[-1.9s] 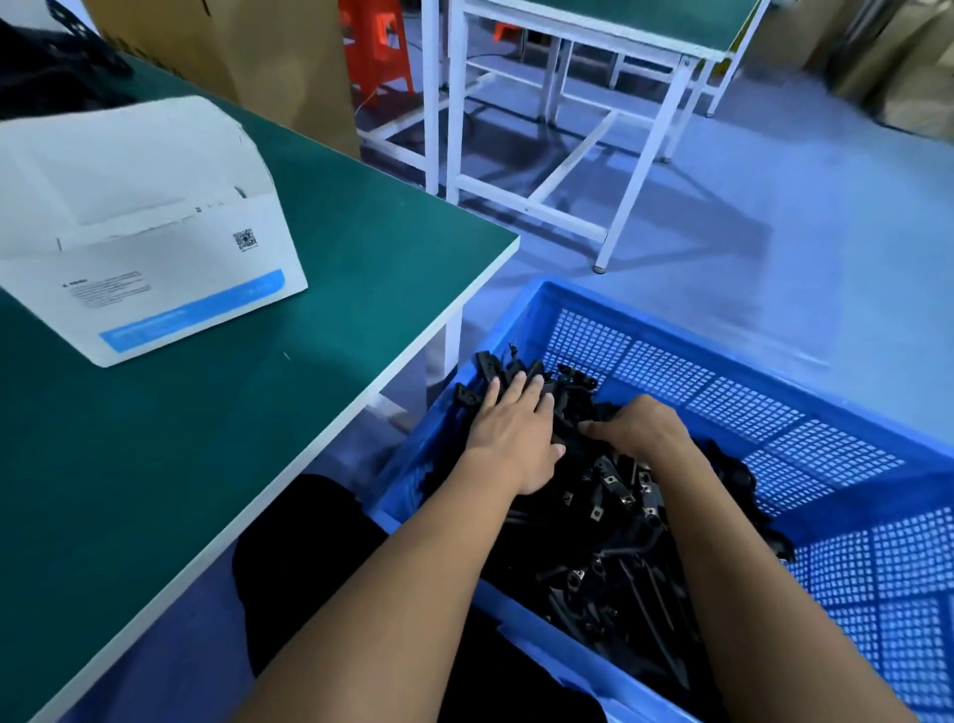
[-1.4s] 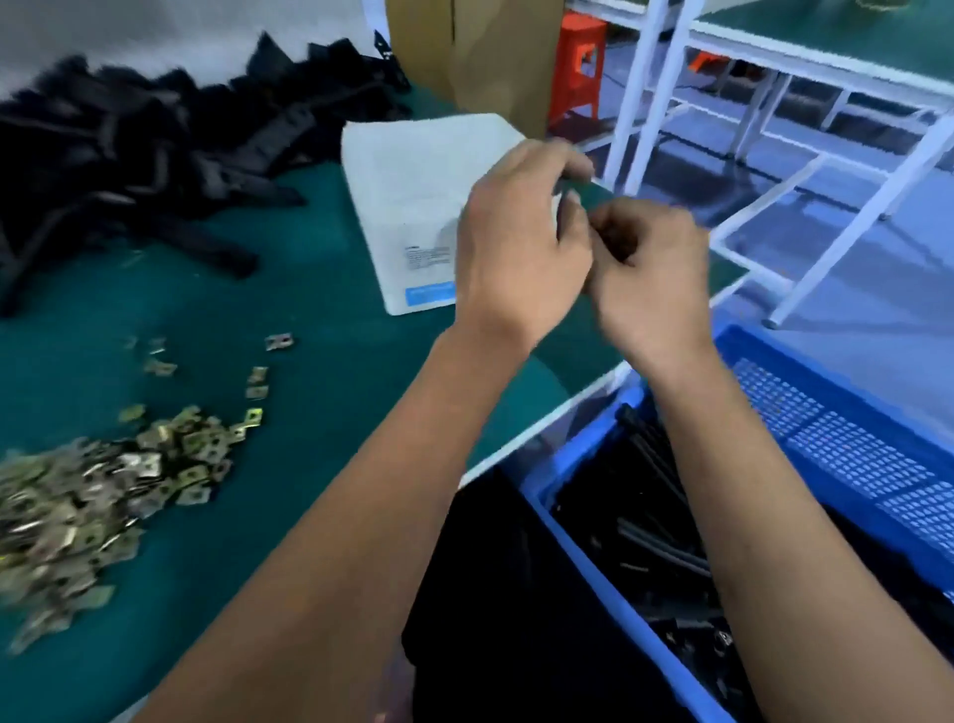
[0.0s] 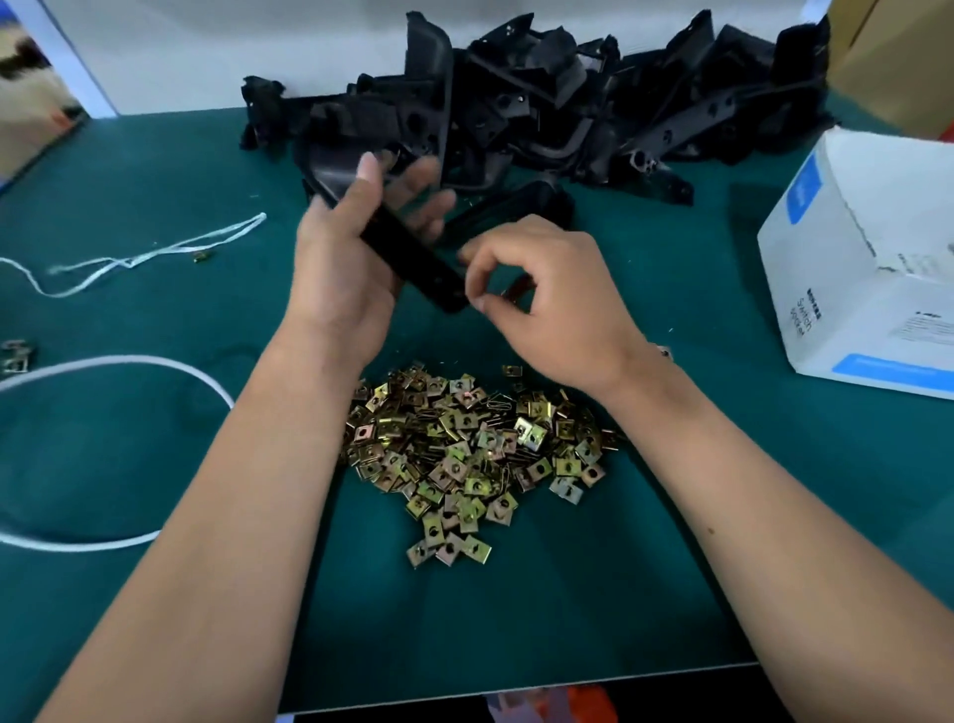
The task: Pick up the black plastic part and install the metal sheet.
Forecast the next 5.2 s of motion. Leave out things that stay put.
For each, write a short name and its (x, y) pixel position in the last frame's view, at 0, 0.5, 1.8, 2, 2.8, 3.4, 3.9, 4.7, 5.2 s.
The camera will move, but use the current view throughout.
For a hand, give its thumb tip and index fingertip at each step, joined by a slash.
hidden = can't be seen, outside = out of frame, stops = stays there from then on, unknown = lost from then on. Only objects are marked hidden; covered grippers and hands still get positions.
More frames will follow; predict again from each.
black plastic bracket: (391, 236) (415, 241) (444, 268) (452, 265) (468, 268) (443, 268) (459, 270) (491, 275) (500, 273)
brass metal clip: (507, 298) (504, 299) (506, 272) (505, 270) (508, 282) (476, 275) (490, 282) (520, 294) (530, 296)
brass metal clip: (537, 309) (537, 309) (537, 309) (537, 309) (537, 309) (537, 309) (524, 287) (517, 245) (529, 242)
left hand: (373, 165)/(392, 169) (447, 254)/(423, 184) (512, 300)/(486, 220) (508, 303)/(433, 185) (531, 315)/(455, 183) (509, 302)/(427, 187) (517, 311)/(447, 184) (540, 332)/(491, 183) (549, 331)/(496, 187)
right hand: (480, 296)/(474, 288) (498, 302)/(510, 279) (513, 268)/(504, 258) (511, 277)/(512, 260) (512, 285)/(534, 255) (557, 285)/(557, 278) (529, 278)/(530, 269) (523, 235)/(522, 261) (532, 231)/(532, 256)

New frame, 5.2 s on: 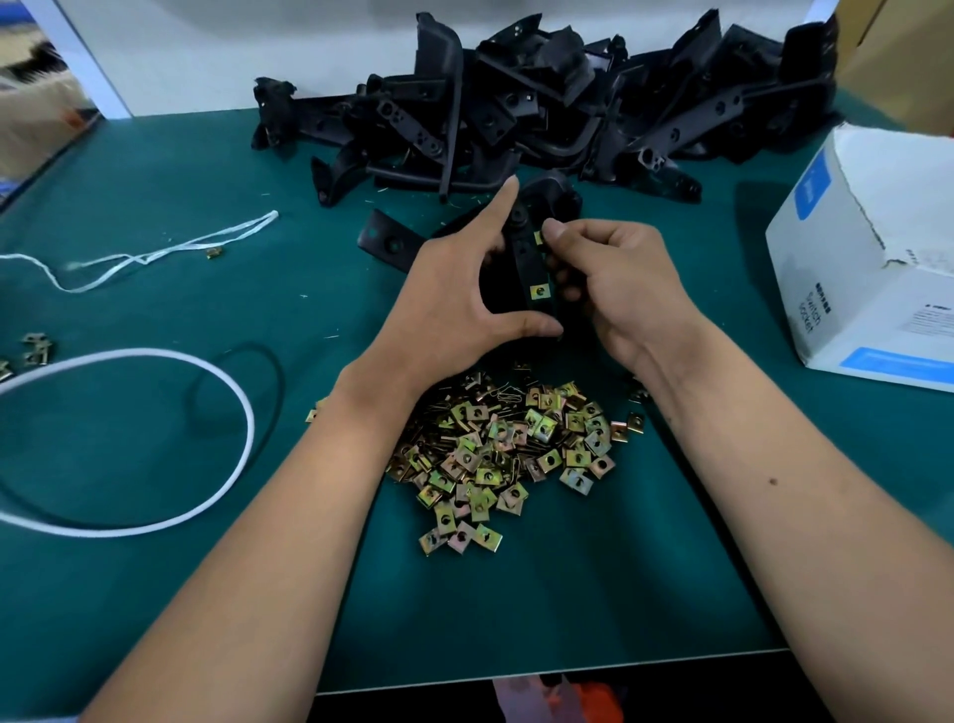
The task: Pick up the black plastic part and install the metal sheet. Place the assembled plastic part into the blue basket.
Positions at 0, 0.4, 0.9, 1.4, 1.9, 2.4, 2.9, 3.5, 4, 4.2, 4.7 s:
black plastic bracket: (510, 268) (514, 271) (509, 271) (499, 264) (539, 254) outside outside hidden hidden hidden hidden
black plastic bracket: (555, 194) (555, 194) (555, 194) (555, 194) (555, 194) (555, 194) (555, 194) (555, 194) (501, 213) (511, 244) (452, 204)
brass metal clip: (540, 291) (543, 293) (536, 282) (525, 273) hidden hidden hidden hidden hidden hidden hidden
brass metal clip: (538, 237) (535, 245) (520, 241) (500, 239) (542, 235) hidden hidden hidden hidden hidden hidden
left hand: (558, 326)/(505, 183) (568, 328)/(512, 180) (562, 306)/(490, 184) (554, 294)/(469, 191) (535, 297)/(508, 164) outside outside outside (427, 236)/(440, 221) (437, 239)/(445, 227) (465, 181)/(440, 158)
right hand: (541, 227)/(542, 251) (540, 233)/(543, 257) (556, 203)/(528, 257) (535, 244)/(537, 287) (536, 264)/(564, 274) outside outside outside (532, 235)/(541, 183) (578, 221)/(557, 213) (543, 229)/(535, 207)

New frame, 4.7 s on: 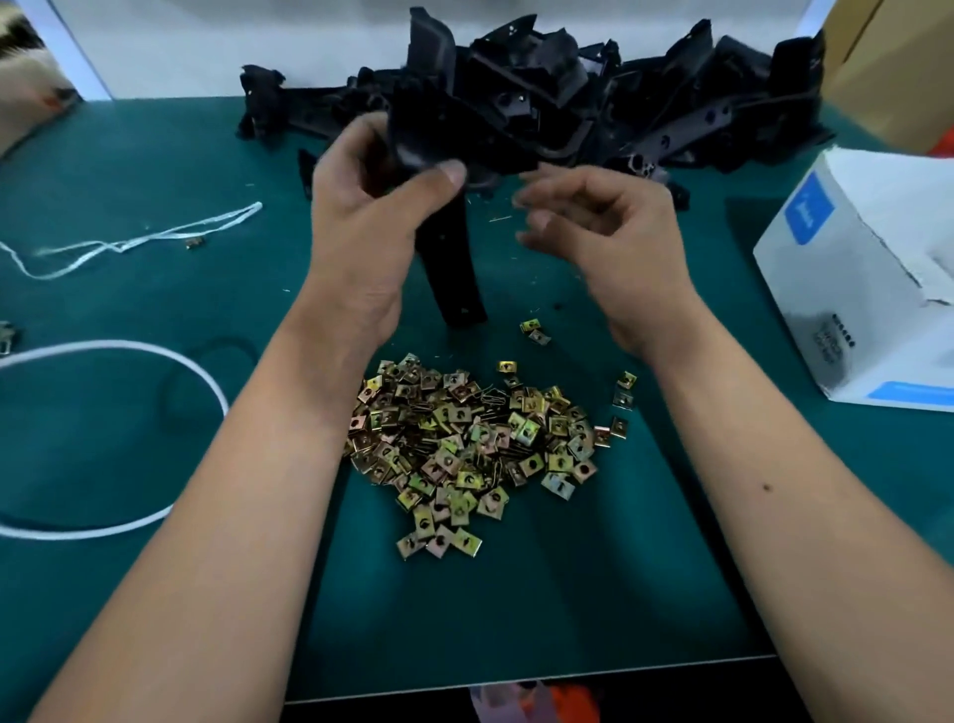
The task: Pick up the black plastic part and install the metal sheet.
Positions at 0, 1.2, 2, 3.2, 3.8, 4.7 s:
black plastic bracket: (440, 201) (471, 262) (480, 265) (480, 262) (454, 260) (501, 270)
brass metal clip: (529, 325) (516, 257) (518, 263) (496, 277) (481, 269) (526, 292)
brass metal clip: (540, 337) hidden hidden hidden (538, 296) (534, 243)
left hand: (453, 178)/(429, 154) (521, 324)/(461, 198) (531, 322)/(470, 185) (513, 318)/(455, 183) (518, 303)/(445, 208) (549, 327)/(503, 197)
right hand: (532, 230)/(524, 207) (522, 258)/(514, 265) (517, 255)/(516, 281) (501, 261)/(504, 288) (538, 282)/(541, 292) (542, 244)/(541, 237)

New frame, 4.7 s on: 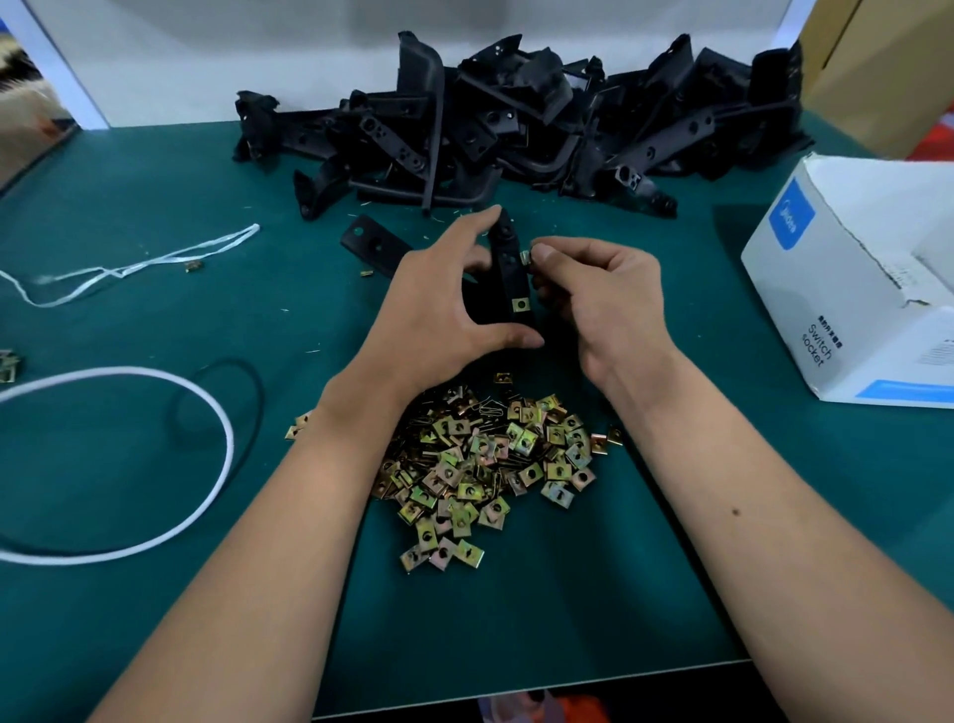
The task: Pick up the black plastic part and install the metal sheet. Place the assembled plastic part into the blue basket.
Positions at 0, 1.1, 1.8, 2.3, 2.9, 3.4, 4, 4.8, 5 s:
black plastic bracket: (495, 283) (497, 285) (491, 279) (491, 276) outside outside hidden hidden hidden
black plastic bracket: (659, 149) (659, 149) (659, 149) (659, 149) (659, 149) (659, 149) (659, 149) (628, 158) (569, 170)
brass metal clip: (526, 256) (515, 258) (500, 254) (502, 255) hidden hidden hidden hidden hidden
left hand: (544, 337)/(494, 213) (545, 340)/(497, 212) (548, 316)/(472, 212) (528, 313)/(466, 208) outside outside outside (472, 218)/(485, 209) (502, 210)/(509, 243)
right hand: (534, 257)/(532, 251) (537, 245)/(524, 263) (529, 250)/(536, 295) (507, 272)/(517, 298) outside outside outside (578, 223)/(584, 203) (597, 186)/(590, 180)

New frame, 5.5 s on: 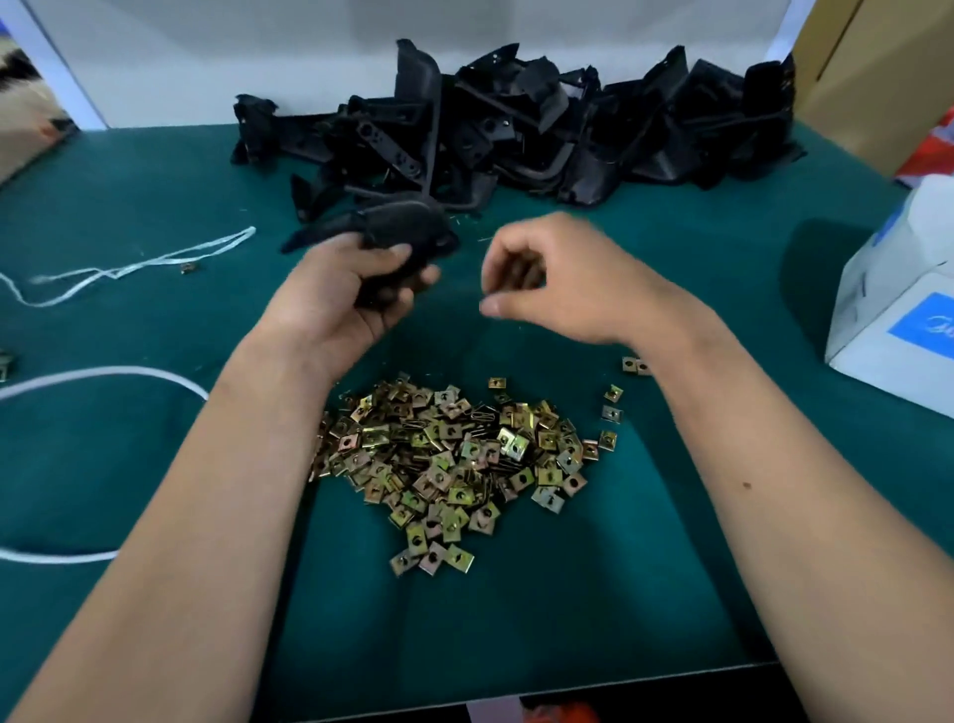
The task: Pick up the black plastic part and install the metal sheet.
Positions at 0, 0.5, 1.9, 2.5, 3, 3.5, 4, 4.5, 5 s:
black plastic bracket: (391, 239) (414, 314) (412, 258) (435, 281) (429, 295) (444, 283) (453, 285) (426, 271) (405, 271)
brass metal clip: (496, 383) (496, 383) (500, 274) (492, 283) (483, 289) (473, 298) (473, 306) (447, 284) (427, 279)
left hand: (410, 261)/(410, 236) (384, 285)/(385, 252) (402, 277)/(418, 238) (446, 276)/(448, 258) (485, 353)/(451, 239) (503, 358)/(442, 223) (496, 361)/(448, 219) (474, 326)/(402, 201) (458, 320)/(378, 207)
right hand: (480, 314)/(488, 298) (481, 339)/(489, 335) (506, 285)/(505, 276) (502, 289)/(495, 275) (493, 294)/(493, 286) (478, 303)/(483, 294) (481, 308)/(500, 282) (470, 304)/(492, 281) (460, 356)/(465, 355)

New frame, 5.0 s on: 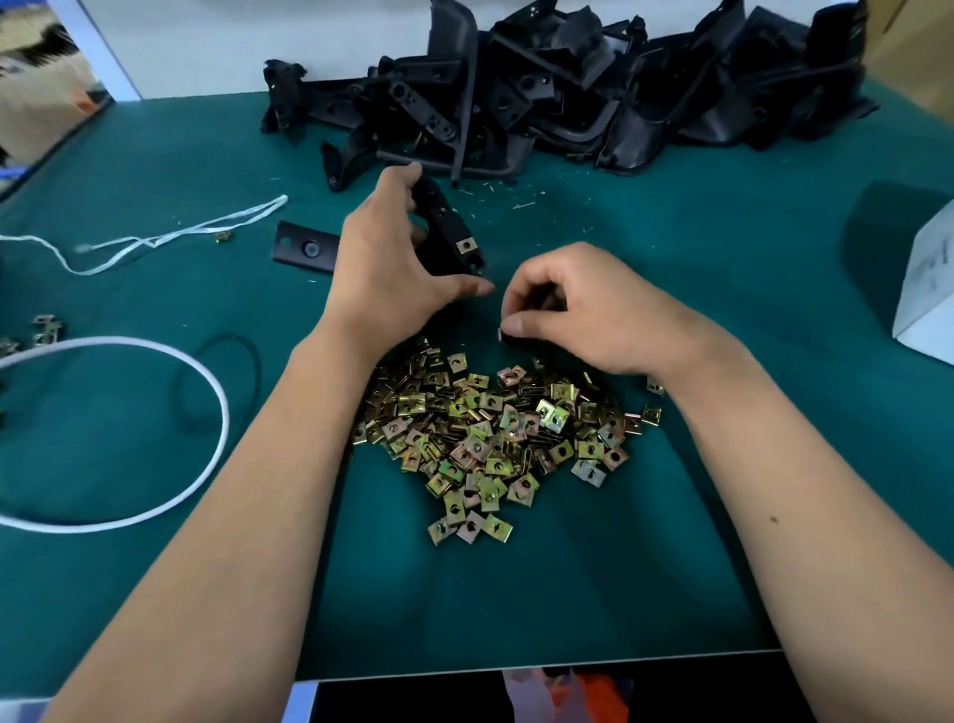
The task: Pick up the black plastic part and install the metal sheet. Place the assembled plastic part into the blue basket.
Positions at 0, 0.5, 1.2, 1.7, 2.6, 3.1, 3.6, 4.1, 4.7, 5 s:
black plastic bracket: (441, 239) (499, 250) (511, 264) (515, 262) (598, 217) outside outside outside hidden hidden
brass metal clip: (467, 244) (523, 270) (533, 284) (538, 284) hidden hidden hidden hidden hidden hidden
brass metal clip: (501, 332) (553, 230) (539, 234) (540, 232) hidden hidden hidden hidden hidden hidden
left hand: (497, 288)/(416, 170) (549, 323)/(496, 173) (553, 340)/(516, 183) (555, 338)/(520, 180) (598, 267)/(606, 120) unknown
right hand: (499, 325)/(504, 324) (560, 238)/(542, 221) (542, 240)/(551, 233) (551, 225)/(549, 229) (595, 227)/(606, 219) outside outside outside outside (622, 270)/(610, 269)

